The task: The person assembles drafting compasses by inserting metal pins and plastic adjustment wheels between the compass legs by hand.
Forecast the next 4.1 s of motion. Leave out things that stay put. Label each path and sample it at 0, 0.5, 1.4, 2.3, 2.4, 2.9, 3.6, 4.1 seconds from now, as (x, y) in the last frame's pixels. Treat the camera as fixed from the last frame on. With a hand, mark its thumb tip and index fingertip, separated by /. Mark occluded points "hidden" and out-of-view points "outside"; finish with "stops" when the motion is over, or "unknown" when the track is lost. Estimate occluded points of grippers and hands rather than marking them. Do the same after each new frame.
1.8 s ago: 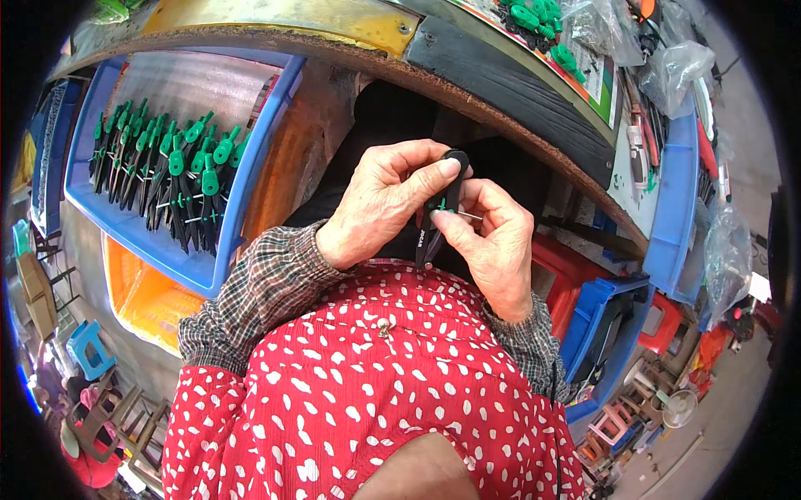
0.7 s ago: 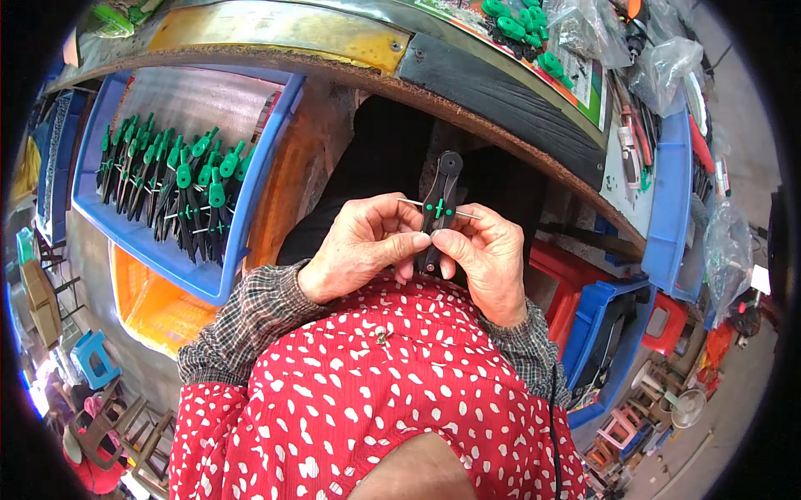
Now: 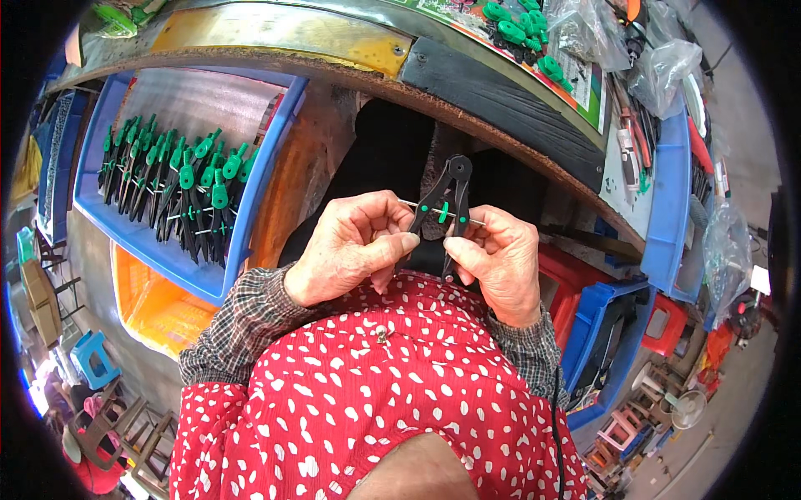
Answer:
black drafting compass with green adjustment wheel: (444, 210) (449, 208) (440, 217) (435, 214) (435, 214) (433, 215) stops
left hand: (410, 244)/(407, 235) (414, 245)/(412, 232) (430, 204)/(437, 187) (439, 189)/(440, 187) stops
right hand: (446, 243)/(447, 231) (444, 228)/(441, 214) (432, 236)/(434, 217) (430, 226)/(433, 221) stops

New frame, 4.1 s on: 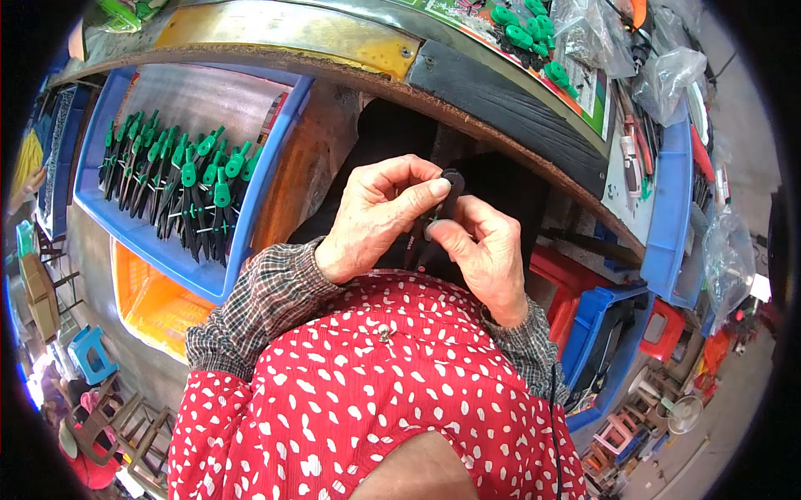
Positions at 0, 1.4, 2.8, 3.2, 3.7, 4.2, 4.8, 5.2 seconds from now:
black drafting compass with green adjustment wheel: (432, 217) (444, 225) (438, 209) (425, 212) (419, 197) (420, 192) (419, 197) (415, 216)
left hand: (439, 189)/(444, 191) (456, 241)/(460, 217) (432, 200)/(441, 189) (431, 187)/(436, 186) (422, 178)/(429, 178) (421, 173)/(428, 173) (422, 178)/(429, 176) (426, 197)/(432, 190)
right hand: (428, 228)/(435, 219) (469, 211)/(477, 208) (441, 218)/(445, 205) (457, 222)/(465, 197) (546, 77)/(550, 62) (543, 73)/(546, 58) (549, 69)/(561, 64) (497, 169)/(492, 154)

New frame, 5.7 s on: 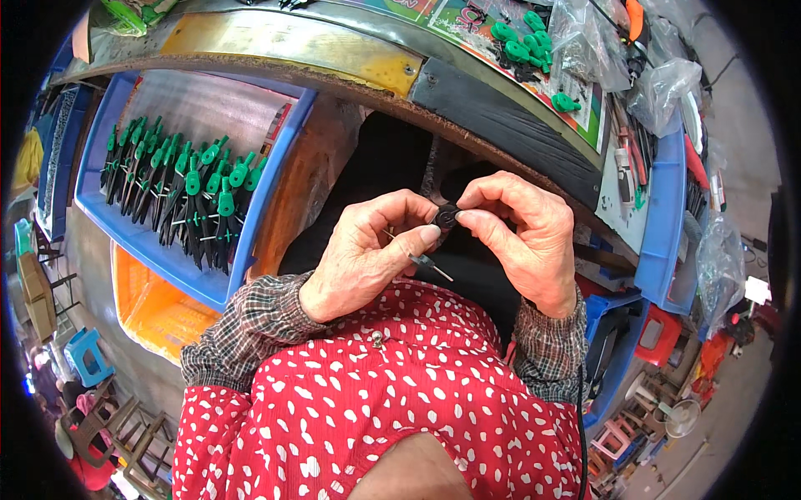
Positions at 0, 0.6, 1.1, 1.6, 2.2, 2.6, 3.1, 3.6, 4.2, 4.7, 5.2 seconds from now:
black drafting compass with green adjustment wheel: (424, 250) (420, 263) (419, 268) (421, 246) (424, 239) (420, 243) (416, 250) (413, 251) stops
small black disc with pin: (447, 216) (441, 229) (434, 230) (434, 211) (438, 204) stops
left hand: (433, 237)/(437, 227) (438, 244)/(433, 234) (429, 244)/(426, 245) (425, 223)/(425, 225) (422, 219)/(432, 217) (419, 219)/(429, 214) (429, 224)/(432, 216) stops
right hand: (465, 214)/(469, 201) (461, 231)/(465, 218) (453, 235)/(455, 227) (436, 262)/(447, 233) (428, 255)/(431, 238) (429, 248)/(428, 241) (428, 249)/(425, 242) (426, 249)/(421, 243) (427, 248)/(426, 237) (419, 247)/(420, 235) (422, 244)/(417, 239)

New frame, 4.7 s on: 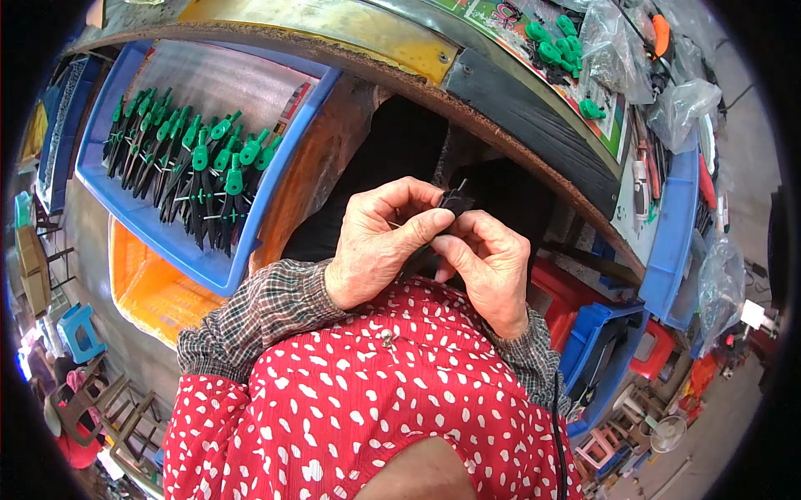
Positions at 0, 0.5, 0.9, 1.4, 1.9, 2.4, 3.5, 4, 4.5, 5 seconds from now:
black drafting compass with green adjustment wheel: (427, 246) (425, 245) (425, 247) (432, 248) (441, 233) (443, 217) (431, 208) (437, 222) (451, 245) (445, 268)
small black disc with pin: (456, 197) (455, 197) (455, 201) (456, 215) (456, 213) (458, 192) (449, 178) (456, 194) (479, 219) (481, 239)
green plastic compass head cap: (591, 110) (591, 110) (591, 110) (591, 110) (591, 110) (591, 110) (591, 110) (598, 114) (532, 211) (515, 234)
left hand: (445, 220)/(447, 207) (444, 221)/(447, 207) (442, 218)/(445, 210) (446, 230)/(449, 229) (448, 232)/(447, 223) (453, 215)/(451, 209) (440, 195)/(439, 191) (448, 206)/(445, 204) (464, 234)/(462, 233) (467, 255)/(468, 251)
right hand: (437, 241)/(437, 230) (440, 238)/(435, 233) (439, 239)/(436, 233) (466, 216)/(464, 194) (463, 222)/(464, 212) (470, 199)/(471, 190) (605, 92)/(605, 79) (592, 128)/(599, 102) (517, 228)/(530, 189) (502, 251)/(510, 212)

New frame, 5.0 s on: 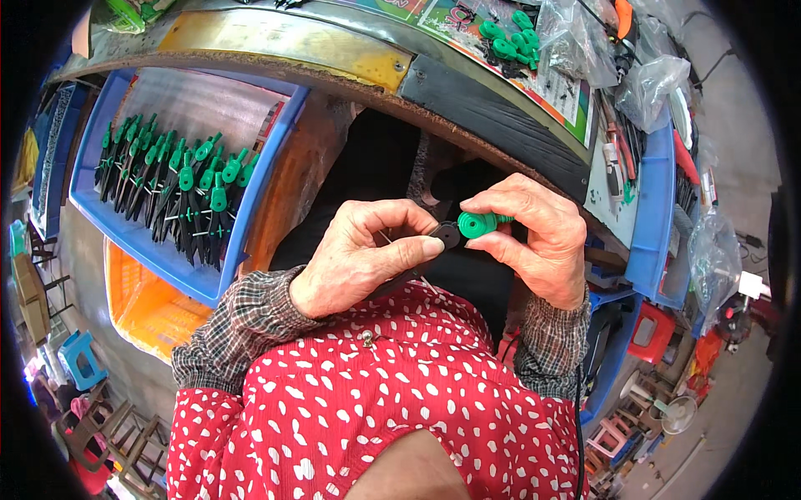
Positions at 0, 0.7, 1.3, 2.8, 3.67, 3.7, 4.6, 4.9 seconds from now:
black drafting compass with green adjustment wheel: (416, 264) (410, 268) (411, 269) (407, 265) (405, 267) (403, 268) (391, 271) (388, 262)
green plastic compass head cap: (478, 224) (465, 223) (459, 240) (452, 233) (439, 229) (437, 229) (420, 230) (414, 222)
left hand: (435, 249)/(437, 246) (430, 251)/(431, 248) (433, 253)/(433, 251) (428, 251)/(423, 251) (422, 250)/(416, 250) (420, 250)/(415, 251) (409, 249)/(406, 253) (406, 237)/(403, 244)
right hand: (469, 242)/(471, 203) (463, 242)/(458, 207) (460, 254)/(450, 225) (456, 245)/(451, 205) (448, 216)/(439, 211) (446, 215)/(436, 211) (428, 211)/(418, 221) (423, 204)/(413, 212)

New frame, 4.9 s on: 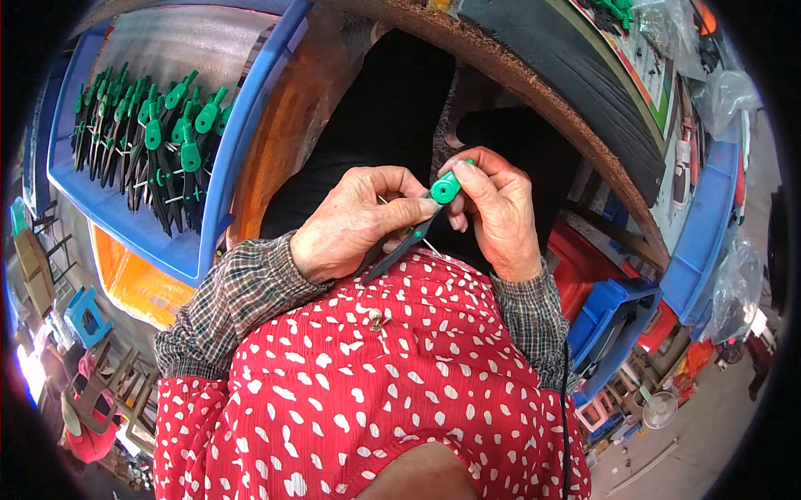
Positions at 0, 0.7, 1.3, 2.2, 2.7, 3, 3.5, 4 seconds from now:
black drafting compass with green adjustment wheel: (408, 237) (405, 236) (407, 231) (428, 228) (436, 219) (433, 215) (444, 218) (445, 220)
green plastic compass head cap: (447, 187) (448, 186) (447, 182) (483, 169) (483, 162) (480, 162) (494, 154) (489, 170)
left hand: (435, 208)/(429, 214) (431, 208)/(428, 211) (431, 201)/(429, 204) (461, 201)/(460, 197) (464, 191)/(462, 187) (460, 188)/(459, 185) (472, 186)/(471, 180) (465, 206)/(464, 190)
right hand: (461, 166)/(445, 174) (462, 161)/(446, 173) (463, 158)/(445, 169) (663, 163)/(665, 154) (664, 92)/(667, 80) (653, 82)/(655, 83) (643, 151)/(654, 145) (494, 211)/(509, 191)

